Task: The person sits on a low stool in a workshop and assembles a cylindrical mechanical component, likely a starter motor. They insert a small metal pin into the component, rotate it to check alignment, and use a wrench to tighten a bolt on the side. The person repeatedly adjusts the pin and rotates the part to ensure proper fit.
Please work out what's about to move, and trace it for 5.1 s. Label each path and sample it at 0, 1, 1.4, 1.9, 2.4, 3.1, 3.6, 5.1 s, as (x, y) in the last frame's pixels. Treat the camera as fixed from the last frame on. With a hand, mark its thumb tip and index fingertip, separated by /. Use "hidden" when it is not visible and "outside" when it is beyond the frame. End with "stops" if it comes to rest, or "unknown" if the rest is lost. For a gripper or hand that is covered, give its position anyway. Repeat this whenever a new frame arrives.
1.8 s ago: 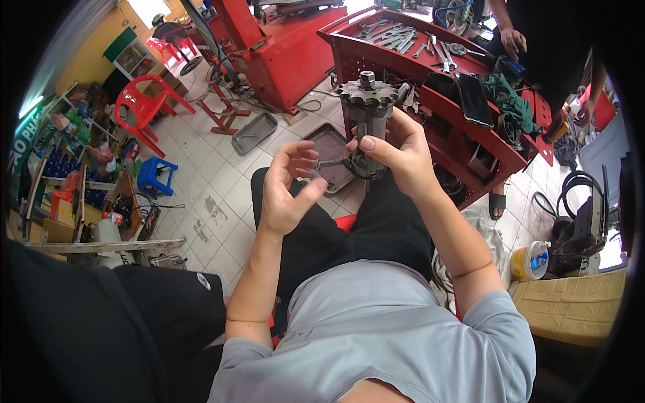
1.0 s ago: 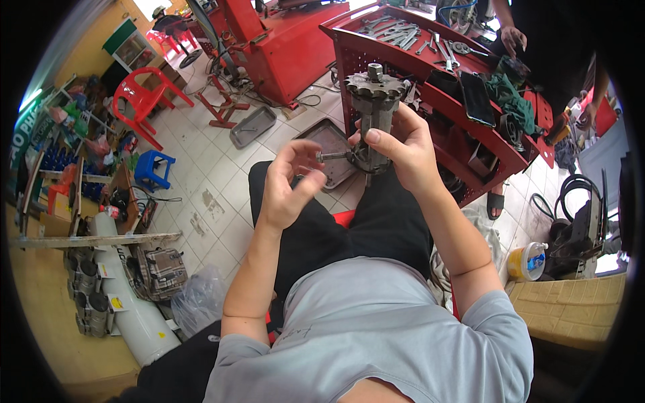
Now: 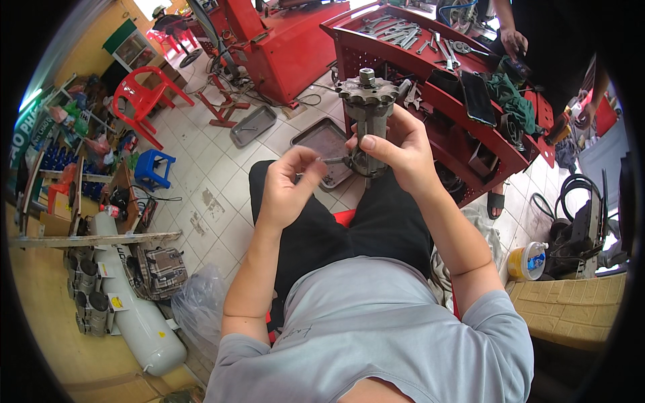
left hand: (321, 166)/(318, 152) (322, 167)/(319, 156) (316, 166)/(319, 160) (324, 175)/(322, 163) (328, 166)/(325, 155) (325, 171)/(325, 162) (325, 162)/(327, 156) (331, 174)/(323, 179)
right hand: (363, 141)/(357, 107) (365, 139)/(359, 108) (365, 139)/(357, 109) (362, 141)/(355, 110) (363, 141)/(357, 110) (362, 142)/(355, 112) (365, 141)/(358, 110) (370, 164)/(358, 116)

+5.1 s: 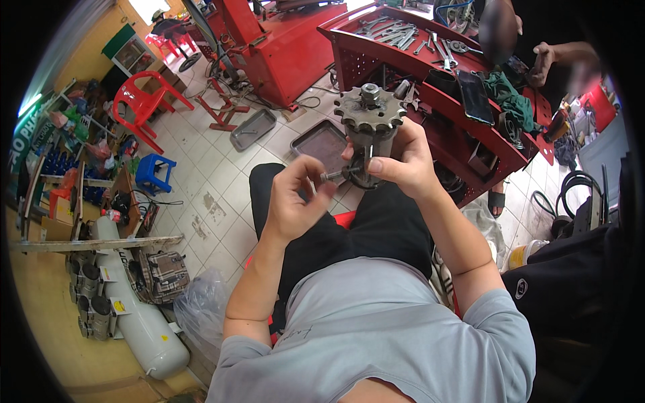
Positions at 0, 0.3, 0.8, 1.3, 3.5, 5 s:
cylindrical metal assembly with sprocket and side bolts: (369, 135) (368, 136) (371, 132) (371, 133) (368, 133) (348, 136)
left hand: (329, 176)/(322, 182) (330, 177)/(321, 180) (325, 162)/(323, 174) (328, 175)/(321, 172) (333, 176)/(327, 174) (316, 159)/(322, 183)
right hand: (367, 166)/(354, 118) (366, 166)/(353, 120) (369, 163)/(356, 120) (369, 163)/(355, 118) (365, 161)/(354, 114) (369, 114)/(339, 119)

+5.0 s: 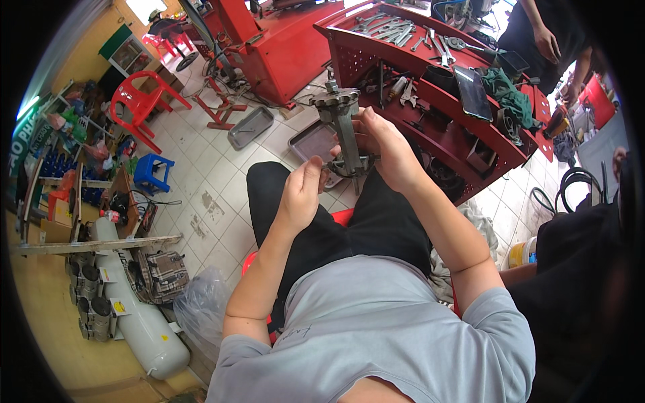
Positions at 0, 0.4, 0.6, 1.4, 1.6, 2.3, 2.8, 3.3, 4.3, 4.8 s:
cylindrical metal assembly with sprocket and side bolts: (345, 133) (345, 130) (344, 130) (343, 133) (343, 133) (333, 119) (332, 113) (323, 118) (309, 122) (313, 120)
left hand: (313, 157)/(320, 181) (313, 156)/(322, 178) (312, 156)/(321, 179) (318, 159)/(322, 174) (320, 159)/(322, 174) (304, 125)/(314, 147) (327, 128)/(311, 97) (335, 126)/(325, 110) (290, 111)/(300, 112) (318, 117)/(316, 114)
right hand: (366, 111)/(336, 116) (362, 107)/(337, 125) (356, 111)/(337, 129) (351, 116)/(338, 131) (347, 118)/(337, 132) (331, 110)/(328, 120) (333, 103)/(325, 114) (332, 99)/(317, 112) (341, 115)/(333, 122) (338, 112)/(320, 126)

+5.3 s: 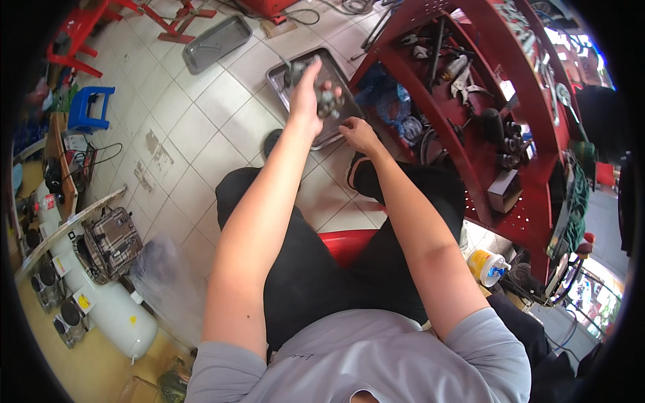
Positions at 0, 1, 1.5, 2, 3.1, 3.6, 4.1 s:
cylindrical metal assembly with sprocket and side bolts: (314, 87) (292, 70) (292, 70) (294, 72) stops
left hand: (319, 63)/(317, 73) (315, 65)/(299, 69) stops
right hand: (340, 127)/(342, 126) (316, 139)/(312, 139) (316, 141)/(312, 140) (314, 142)/(311, 140) (315, 145)/(313, 140) stops

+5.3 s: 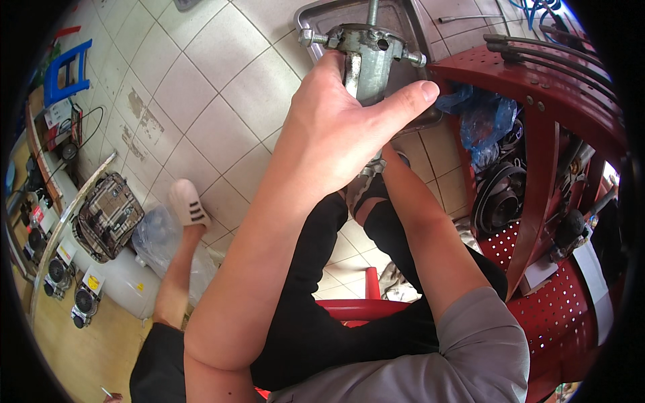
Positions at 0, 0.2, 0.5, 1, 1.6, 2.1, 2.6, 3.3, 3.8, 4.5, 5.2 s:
cylindrical metal assembly with sprocket and side bolts: (367, 80) (354, 77) (345, 76) (339, 76) (370, 79) (368, 76) (380, 385) outside outside outside outside
left hand: (433, 91)/(383, 76) (423, 79)/(378, 76) (403, 61)/(369, 68) (396, 61)/(362, 67) (412, 86)/(380, 69) (422, 101)/(384, 61) (420, 394)/(424, 389) outside outside outside outside
right hand: (354, 123)/(357, 120) (367, 112)/(368, 112) (385, 87)/(377, 90) (362, 118)/(370, 112) (356, 118)/(359, 117) (375, 108)/(375, 113) (434, 401)/(436, 371) outside outside outside outside

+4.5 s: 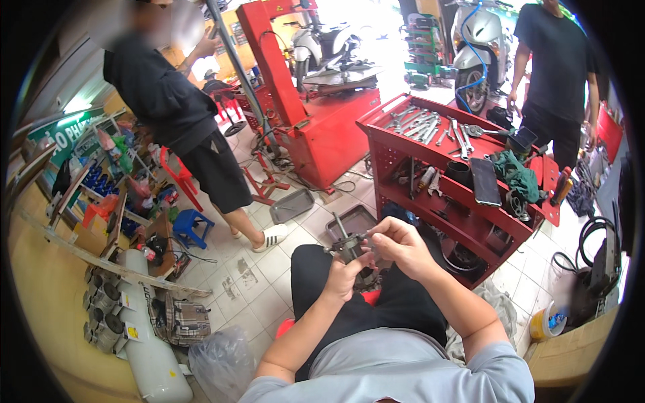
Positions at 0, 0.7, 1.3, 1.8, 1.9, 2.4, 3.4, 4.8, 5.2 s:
right hand: (375, 236)/(371, 237) (374, 239)/(376, 235) (372, 244)/(379, 240) (373, 245)/(377, 244) (372, 248)/(376, 247) (368, 249)/(373, 250) (369, 251)/(367, 251) (371, 251)/(372, 246) (375, 254)/(372, 246)

